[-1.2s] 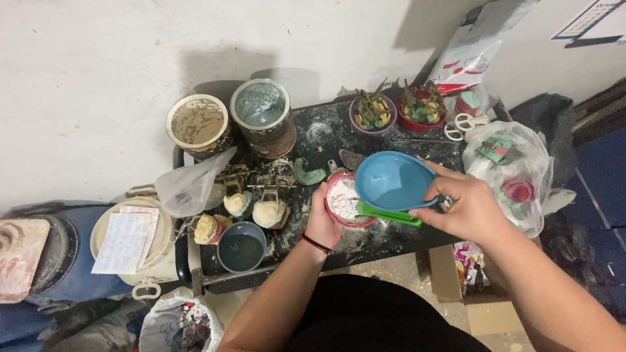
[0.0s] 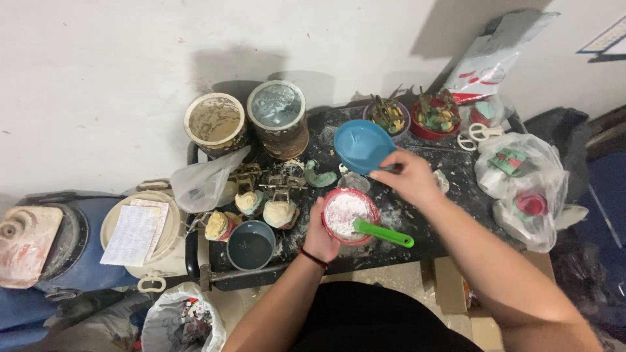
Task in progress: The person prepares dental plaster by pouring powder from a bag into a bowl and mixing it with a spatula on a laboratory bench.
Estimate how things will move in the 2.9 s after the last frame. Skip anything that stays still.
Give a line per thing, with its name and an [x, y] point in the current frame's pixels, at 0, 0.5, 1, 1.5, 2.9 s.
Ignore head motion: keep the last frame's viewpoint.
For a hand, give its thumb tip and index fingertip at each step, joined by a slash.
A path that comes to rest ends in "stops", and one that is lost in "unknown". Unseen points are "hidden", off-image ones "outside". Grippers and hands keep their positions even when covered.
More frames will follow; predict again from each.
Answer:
light blue plastic bowl: [364, 147] [337, 125] stops
red mixing bowl with white powder: [349, 216] [339, 216] [357, 204] [383, 207] [428, 219]
green spatula: [382, 233] [373, 226] [377, 210] [409, 214] [456, 233]
left hand: [320, 192]/[346, 189] [311, 201]/[328, 192] [335, 186]/[349, 176] [366, 186]/[379, 181] [405, 206]/[417, 186]
right hand: [373, 174]/[384, 168] [340, 147]/[347, 144] [393, 220]/[394, 215] [418, 218]/[427, 224] [465, 234]/[476, 237]

